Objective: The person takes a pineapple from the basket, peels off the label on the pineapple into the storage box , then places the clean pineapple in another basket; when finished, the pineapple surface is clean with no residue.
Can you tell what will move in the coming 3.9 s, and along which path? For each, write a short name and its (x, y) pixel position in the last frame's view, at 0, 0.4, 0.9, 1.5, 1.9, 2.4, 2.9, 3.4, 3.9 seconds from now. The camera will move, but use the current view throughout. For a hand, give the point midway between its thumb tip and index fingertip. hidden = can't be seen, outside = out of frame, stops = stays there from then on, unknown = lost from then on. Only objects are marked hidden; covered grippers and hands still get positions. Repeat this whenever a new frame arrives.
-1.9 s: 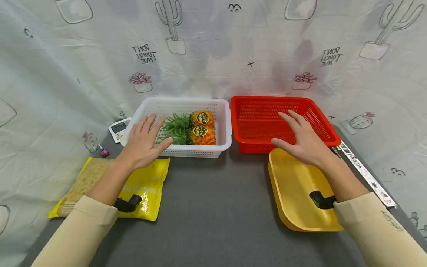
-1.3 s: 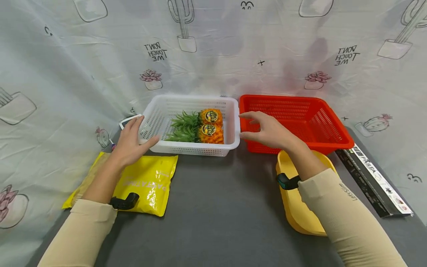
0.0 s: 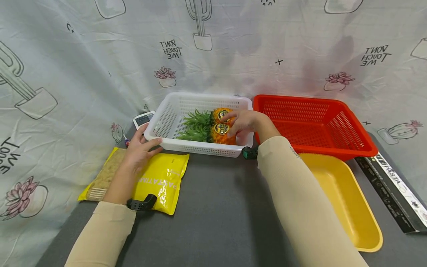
small orange pineapple with green crown: (214, 133) (214, 134) (214, 133) (210, 129) (213, 123) (229, 133) (241, 150) (249, 167) (255, 184)
round yellow and black label sticker: (221, 128) (221, 128) (221, 128) (220, 120) (223, 112) (240, 121) (253, 140) (260, 159) (264, 174)
right hand: (221, 129) (220, 133) (221, 134) (220, 125) (224, 118) (242, 127) (256, 146) (263, 165) (266, 181)

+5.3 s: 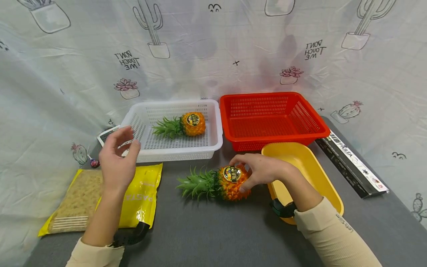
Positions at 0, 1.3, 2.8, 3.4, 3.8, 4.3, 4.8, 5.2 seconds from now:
round yellow and black label sticker: (232, 174) (232, 174) (230, 177) (230, 177) (231, 174) (240, 173) (256, 166) (271, 160)
left hand: (130, 134) (222, 178) stops
right hand: (234, 181) (234, 181) (231, 172) (231, 171) (232, 170) (242, 168) (257, 160) (270, 154)

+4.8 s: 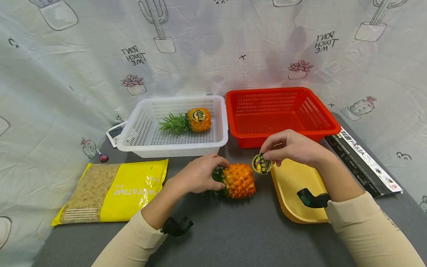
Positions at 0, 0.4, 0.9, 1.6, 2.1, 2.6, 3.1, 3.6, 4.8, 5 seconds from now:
round yellow and black label sticker: (262, 164) (277, 157) (283, 160) (281, 165) stops
left hand: (225, 177) (225, 178) (225, 178) (225, 179) (226, 179) (226, 178) (226, 179) (225, 179) (223, 177) (215, 170)
right hand: (263, 157) (276, 152) (283, 155) (282, 161) (281, 161) (277, 159) (260, 156) (239, 174) (235, 180) (235, 180)

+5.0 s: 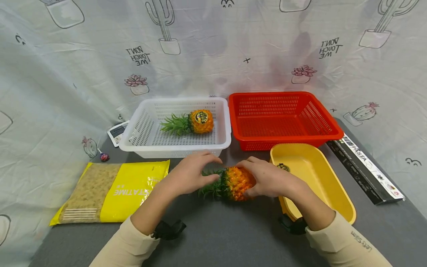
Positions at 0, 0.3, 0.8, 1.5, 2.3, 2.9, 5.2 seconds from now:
small orange pineapple with green crown: (230, 184) (229, 186) (234, 182) (249, 170) (272, 138) (282, 119) hidden
left hand: (218, 172) (199, 153) (189, 149) stops
right hand: (238, 182) (240, 185) (247, 181) (261, 169) (283, 136) (295, 115) unknown

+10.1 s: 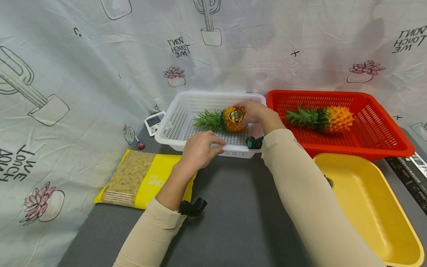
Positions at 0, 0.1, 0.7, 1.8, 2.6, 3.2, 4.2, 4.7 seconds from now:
small orange pineapple with green crown: (225, 120) (225, 120) (225, 120) (229, 111) (251, 107) (271, 134) (270, 183) (257, 192)
right hand: (235, 117) (236, 117) (234, 116) (241, 106) (268, 101) (293, 129) (286, 176) (272, 187)

